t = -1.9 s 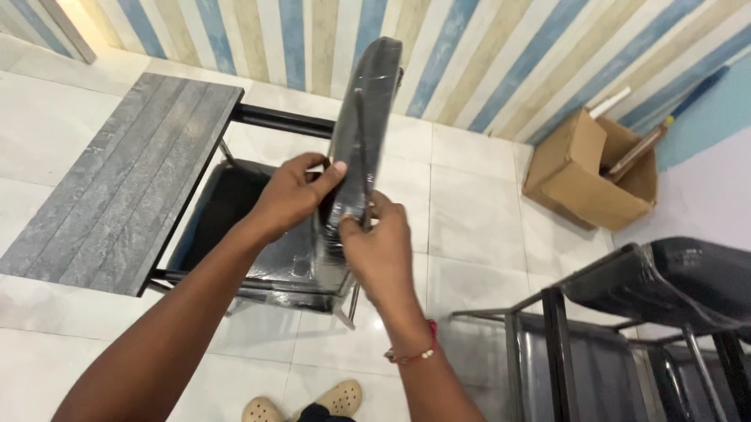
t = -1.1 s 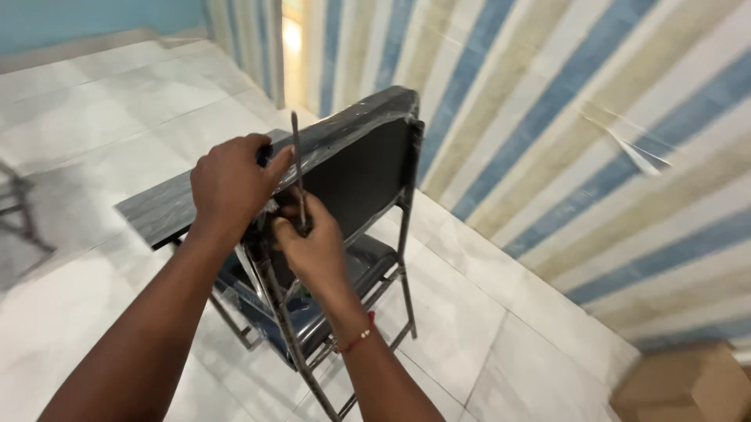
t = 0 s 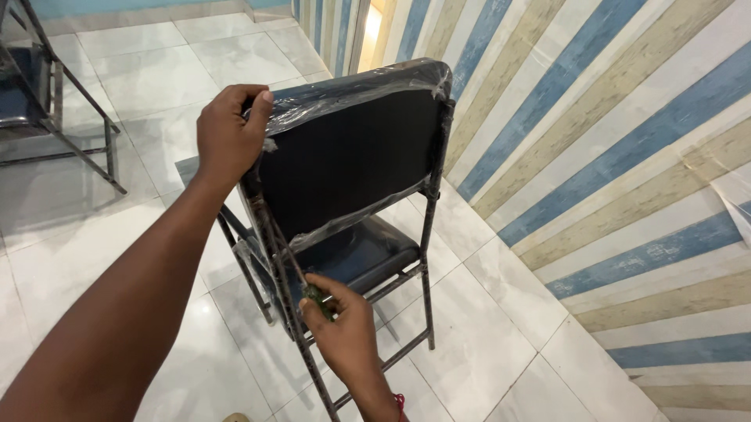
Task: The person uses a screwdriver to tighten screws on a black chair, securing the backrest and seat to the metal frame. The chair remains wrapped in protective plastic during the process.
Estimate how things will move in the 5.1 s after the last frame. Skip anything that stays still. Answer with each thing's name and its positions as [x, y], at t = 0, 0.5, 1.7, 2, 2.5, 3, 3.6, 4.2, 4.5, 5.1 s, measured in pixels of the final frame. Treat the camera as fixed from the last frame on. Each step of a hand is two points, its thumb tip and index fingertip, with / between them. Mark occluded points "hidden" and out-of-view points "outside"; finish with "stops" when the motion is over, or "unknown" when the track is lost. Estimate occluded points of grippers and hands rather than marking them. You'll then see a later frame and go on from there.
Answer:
green-handled screwdriver: [303, 281] [297, 274] [319, 254] [312, 283] [303, 288] [300, 287] [298, 290] [299, 292] [299, 292] [310, 284]
left hand: [270, 92]/[267, 92] [270, 91]/[267, 93] [272, 90]/[268, 90] [274, 94]/[272, 96] [276, 97]/[273, 99] [279, 97]/[274, 98] [280, 99]/[276, 101] stops
right hand: [300, 300]/[304, 275] [301, 301]/[303, 275] [317, 272]/[316, 245] [318, 297]/[315, 277] [312, 289]/[295, 276] [310, 290]/[294, 277] [305, 295]/[292, 280] [306, 298]/[294, 283] [307, 296]/[294, 282] [297, 259]/[274, 271]

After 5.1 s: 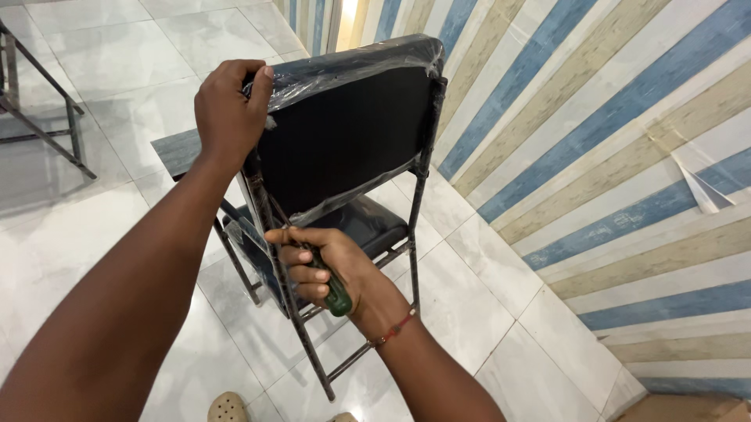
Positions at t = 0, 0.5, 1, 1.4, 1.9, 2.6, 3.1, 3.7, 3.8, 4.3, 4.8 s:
green-handled screwdriver: [307, 250] [311, 236] [311, 243] [310, 228] [335, 240] [309, 224] [344, 228] [336, 220] [342, 213] [343, 236] [341, 245]
left hand: [268, 68]/[263, 70] [270, 67]/[265, 72] [265, 68]/[262, 73] [267, 68]/[265, 73] [271, 69]/[268, 74] [276, 74]/[270, 76] [293, 140]/[279, 121] [280, 116]/[273, 122] stops
right hand: [293, 226]/[271, 238] [303, 227]/[298, 247] [296, 232]/[295, 256] [313, 239]/[322, 241] [340, 230]/[317, 251] [314, 243]/[332, 259] [344, 214]/[328, 231] [360, 207]/[353, 205] [386, 206]/[359, 201] [383, 235]/[372, 230] [365, 252]/[349, 267]

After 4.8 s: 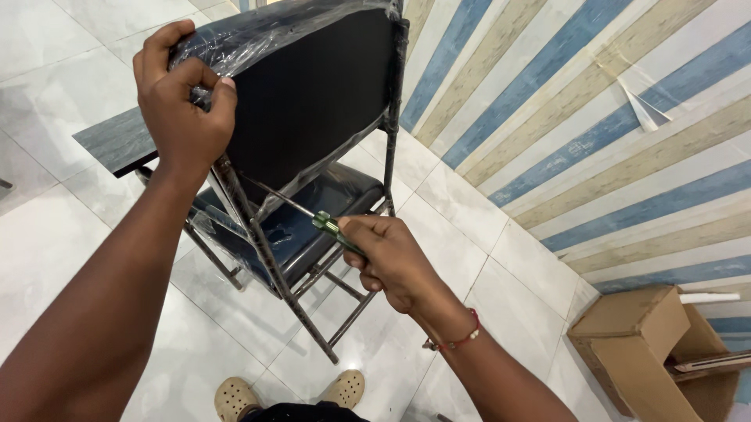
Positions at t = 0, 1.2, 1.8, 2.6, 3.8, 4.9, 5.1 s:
green-handled screwdriver: [317, 218] [315, 216] [326, 215] [302, 214] [329, 211] [325, 221] [318, 219]
left hand: [220, 88]/[214, 100] [221, 93]/[221, 97] [227, 86]/[223, 95] [228, 84]/[220, 93] [235, 84]/[229, 98] stops
right hand: [343, 220]/[329, 239] [332, 241]/[327, 206] [351, 215]/[346, 224] [327, 253]/[310, 212] [344, 227]/[356, 226] [345, 226]/[319, 218] [341, 250]/[325, 221]

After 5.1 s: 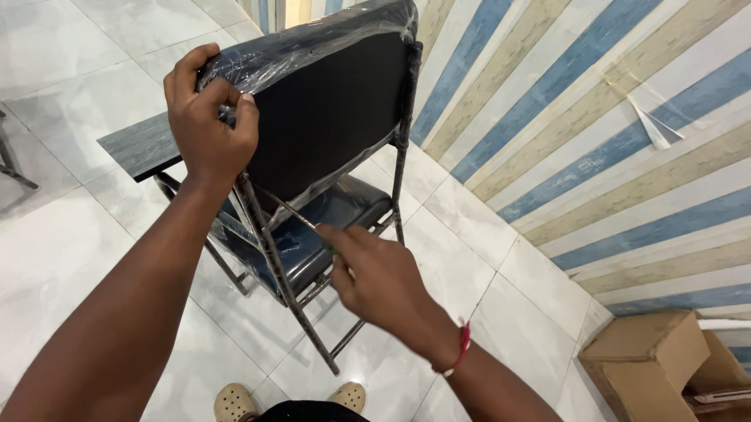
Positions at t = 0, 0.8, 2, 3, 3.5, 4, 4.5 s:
green-handled screwdriver: [319, 232] [317, 231] [324, 231] [323, 228] [331, 214] [331, 207] [322, 215]
right hand: [340, 262]/[326, 234] [332, 255]/[306, 222] [336, 251]/[322, 220] [334, 247]/[342, 218] [343, 235]/[350, 216] [352, 222]/[358, 207] [358, 221]/[367, 205]

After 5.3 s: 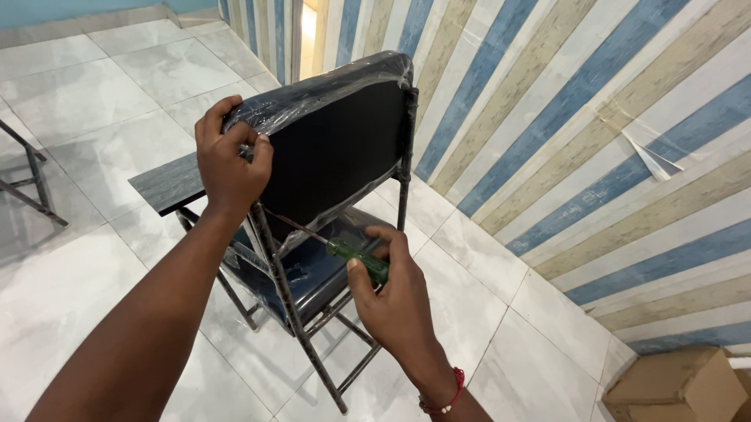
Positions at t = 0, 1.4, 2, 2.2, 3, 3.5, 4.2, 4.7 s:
green-handled screwdriver: [329, 244] [350, 275] [298, 209] [288, 204] [288, 196] [291, 210] [299, 209] [332, 214]
left hand: [261, 140]/[256, 148] [260, 146]/[260, 150] [255, 152]/[270, 154] stops
right hand: [353, 259]/[369, 234] [364, 293]/[352, 295] [270, 205]/[270, 227] [267, 201]/[265, 221] [263, 198]/[268, 207] [272, 200]/[267, 222] [265, 207]/[270, 215] [298, 212]/[302, 218]

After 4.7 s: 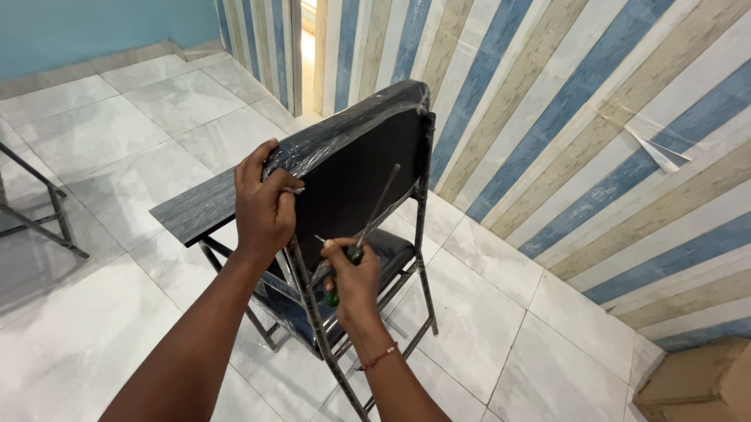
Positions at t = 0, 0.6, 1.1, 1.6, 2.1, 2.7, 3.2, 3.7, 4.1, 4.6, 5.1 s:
green-handled screwdriver: [359, 243] [389, 225] [384, 171] [430, 150] [438, 161] [386, 157] [363, 164] [364, 170] [358, 171] [348, 161] [368, 137]
small silver screw: [320, 239] [355, 203] [367, 137] [398, 127] [389, 155] [338, 169] [332, 181] [324, 178] hidden hidden hidden
left hand: [283, 194]/[296, 190] [295, 181]/[293, 185] [315, 168]/[293, 183] [305, 152]/[296, 177] [304, 156]/[295, 183] [323, 178]/[308, 166] [336, 177]/[322, 182] [331, 176]/[321, 173] [326, 186]/[324, 174] [315, 169]/[307, 169] [321, 168]/[319, 167]
right hand: [326, 244]/[330, 249] [365, 217]/[360, 218] [390, 148]/[368, 152] [423, 142]/[401, 145] [396, 161]/[397, 155] [354, 168]/[348, 165] [340, 173]/[336, 186] [336, 179]/[328, 175] [332, 179]/[331, 181] [325, 165]/[326, 151] [364, 141]/[369, 128]

